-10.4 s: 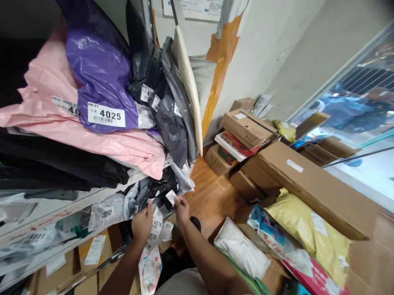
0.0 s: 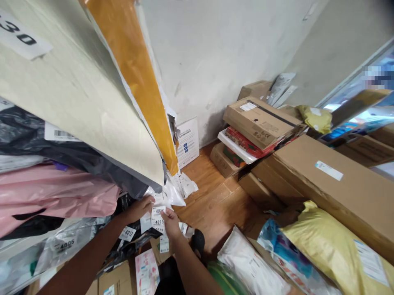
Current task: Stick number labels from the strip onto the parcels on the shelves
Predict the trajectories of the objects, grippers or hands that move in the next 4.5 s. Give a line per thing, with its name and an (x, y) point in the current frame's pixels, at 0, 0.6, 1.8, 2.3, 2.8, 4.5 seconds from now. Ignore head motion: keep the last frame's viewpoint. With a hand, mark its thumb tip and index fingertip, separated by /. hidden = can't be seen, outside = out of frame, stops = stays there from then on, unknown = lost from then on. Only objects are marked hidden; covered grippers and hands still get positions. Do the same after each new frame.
white number label strip: (159, 219) (154, 222) (150, 229) (143, 217) hidden (155, 220)
right hand: (161, 211)/(158, 210) (157, 207)/(153, 209) (159, 209)/(155, 209) (152, 197)/(149, 198) unknown

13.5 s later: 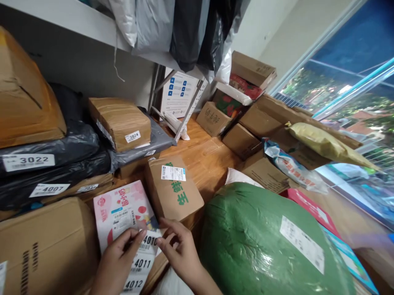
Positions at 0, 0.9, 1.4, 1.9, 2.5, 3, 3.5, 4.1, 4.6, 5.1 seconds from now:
white number label strip: (142, 264) outside outside outside outside outside outside outside outside outside
left hand: (146, 231)/(141, 242) (117, 282)/(118, 288) outside outside outside outside outside outside outside outside
right hand: (159, 237)/(159, 229) (123, 274)/(130, 273) (180, 231)/(181, 233) (179, 225)/(179, 232) outside outside (116, 293)/(126, 293) (145, 270)/(151, 271) (133, 290)/outside outside

